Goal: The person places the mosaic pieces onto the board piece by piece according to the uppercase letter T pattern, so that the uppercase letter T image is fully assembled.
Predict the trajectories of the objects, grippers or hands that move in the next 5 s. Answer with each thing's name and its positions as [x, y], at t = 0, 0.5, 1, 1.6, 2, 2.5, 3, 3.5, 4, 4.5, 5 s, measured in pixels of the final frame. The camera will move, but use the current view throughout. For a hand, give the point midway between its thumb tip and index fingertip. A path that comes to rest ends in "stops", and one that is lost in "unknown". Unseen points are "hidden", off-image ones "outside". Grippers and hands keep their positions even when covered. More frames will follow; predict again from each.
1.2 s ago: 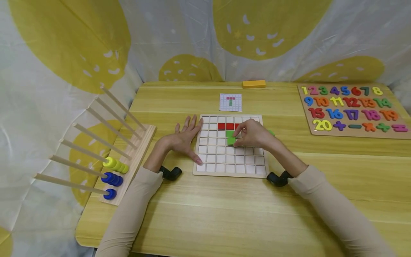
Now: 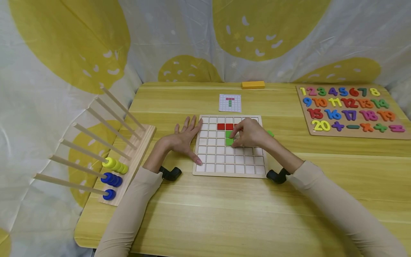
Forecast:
green square mosaic tile: [270, 133] [270, 133] [270, 133] [270, 133] [270, 133] [271, 138] [272, 137] [262, 135] [236, 147] [230, 150] [230, 150]
right hand: [227, 144] [228, 144] [241, 135] [268, 135] [267, 135] [268, 138] [270, 138] [260, 137] [235, 150] [229, 152] [229, 152]

